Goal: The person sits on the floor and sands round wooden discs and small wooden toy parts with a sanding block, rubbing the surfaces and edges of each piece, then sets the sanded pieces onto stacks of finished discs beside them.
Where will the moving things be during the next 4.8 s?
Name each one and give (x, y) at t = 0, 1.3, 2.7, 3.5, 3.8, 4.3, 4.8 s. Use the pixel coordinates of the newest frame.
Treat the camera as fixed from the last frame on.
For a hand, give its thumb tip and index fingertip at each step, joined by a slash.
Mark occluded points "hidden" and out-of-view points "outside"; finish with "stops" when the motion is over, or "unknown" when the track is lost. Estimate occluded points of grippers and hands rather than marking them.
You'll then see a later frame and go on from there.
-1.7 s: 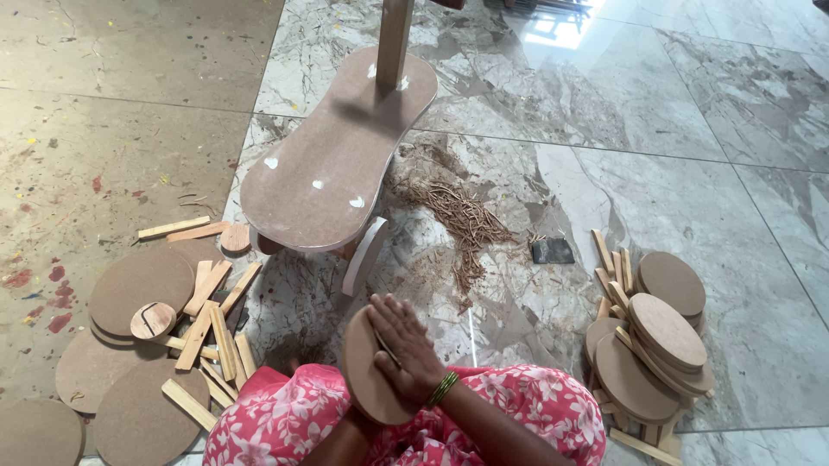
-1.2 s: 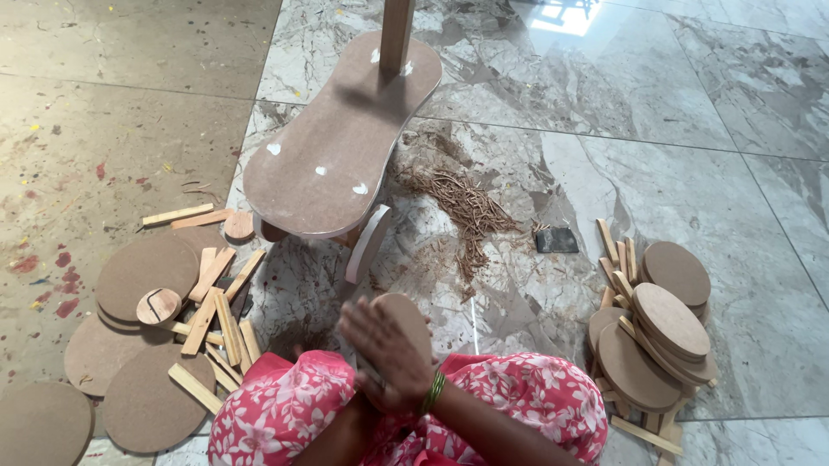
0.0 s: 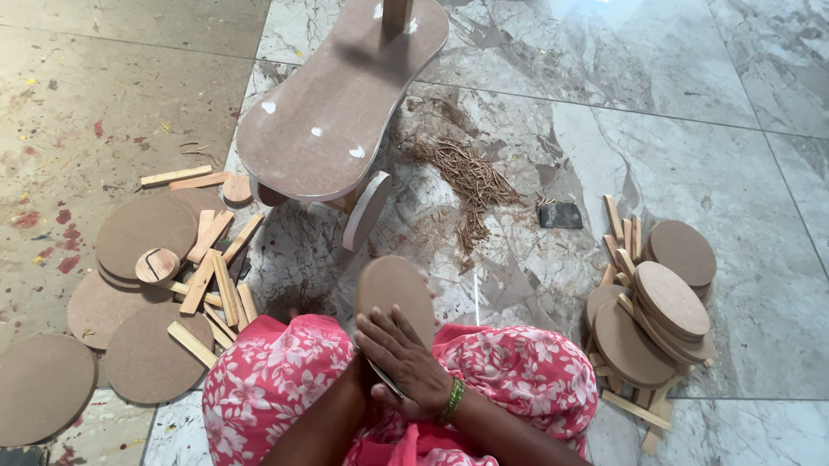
round brown wooden disc: (395, 312) (396, 294) (401, 283) (379, 319) (367, 314) (378, 320) (384, 333)
dark grey sanding block: (387, 374) (399, 362) (456, 314) (405, 328) (380, 335) (410, 313) (428, 301)
left hand: (373, 299)/(408, 280) (375, 282)/(420, 271) (357, 266)/(387, 249) (356, 294)/(392, 276) (349, 290)/(384, 271) (371, 295)/(397, 275) (369, 300)/(400, 283)
right hand: (377, 379)/(363, 324) (388, 362)/(376, 307) (445, 294)/(437, 287) (367, 338)/(353, 298) (390, 359)/(372, 321) (403, 320)/(397, 282) (382, 325)/(374, 285)

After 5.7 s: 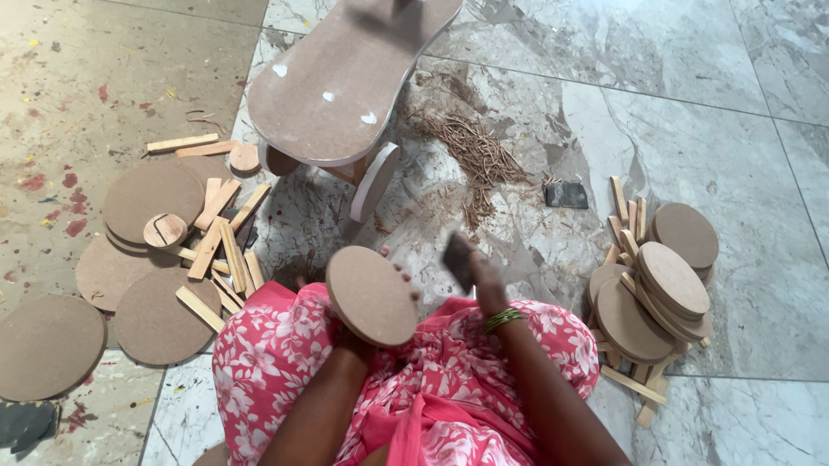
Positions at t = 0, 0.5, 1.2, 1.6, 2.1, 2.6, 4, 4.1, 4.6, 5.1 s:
round brown wooden disc: (372, 295) (402, 262) (406, 272) (415, 282) (413, 278) (412, 274) (416, 273) (421, 270) (420, 269) (412, 277)
dark grey sanding block: (459, 261) (503, 256) (490, 254) (431, 301) (412, 275) (427, 264) (435, 256) (441, 251) (440, 250) (426, 262)
left hand: (351, 268)/(391, 266) (385, 252)/(369, 251) (400, 283)/(406, 259) (418, 291)/(423, 278) (416, 290)/(407, 281) (417, 285)/(418, 272) stops
right hand: (478, 250)/(457, 248) (530, 248)/(510, 237) (499, 243)/(493, 234) (448, 281)/(423, 252) (419, 295)/(405, 245) (425, 276)/(423, 249) (432, 263)/(431, 247) (435, 260)/(433, 243) (430, 266)/(428, 246) (427, 266)/(426, 247)

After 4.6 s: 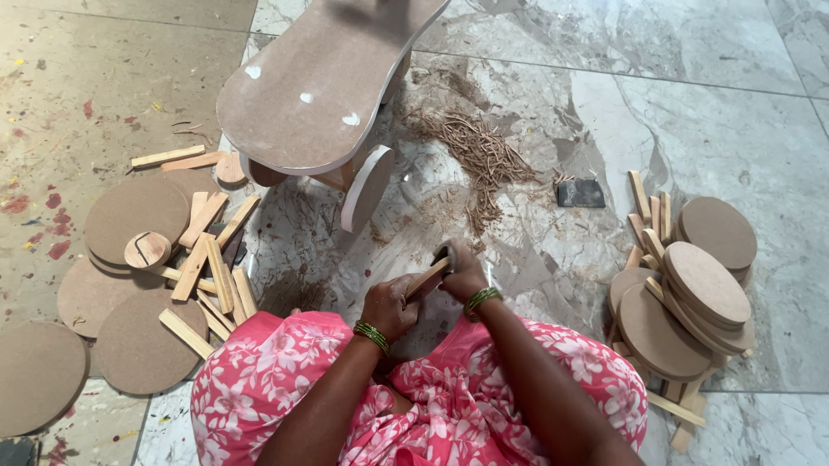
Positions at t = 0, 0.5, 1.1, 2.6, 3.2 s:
dark grey sanding block: (446, 259) (431, 272) (432, 268) (456, 255) (458, 254)

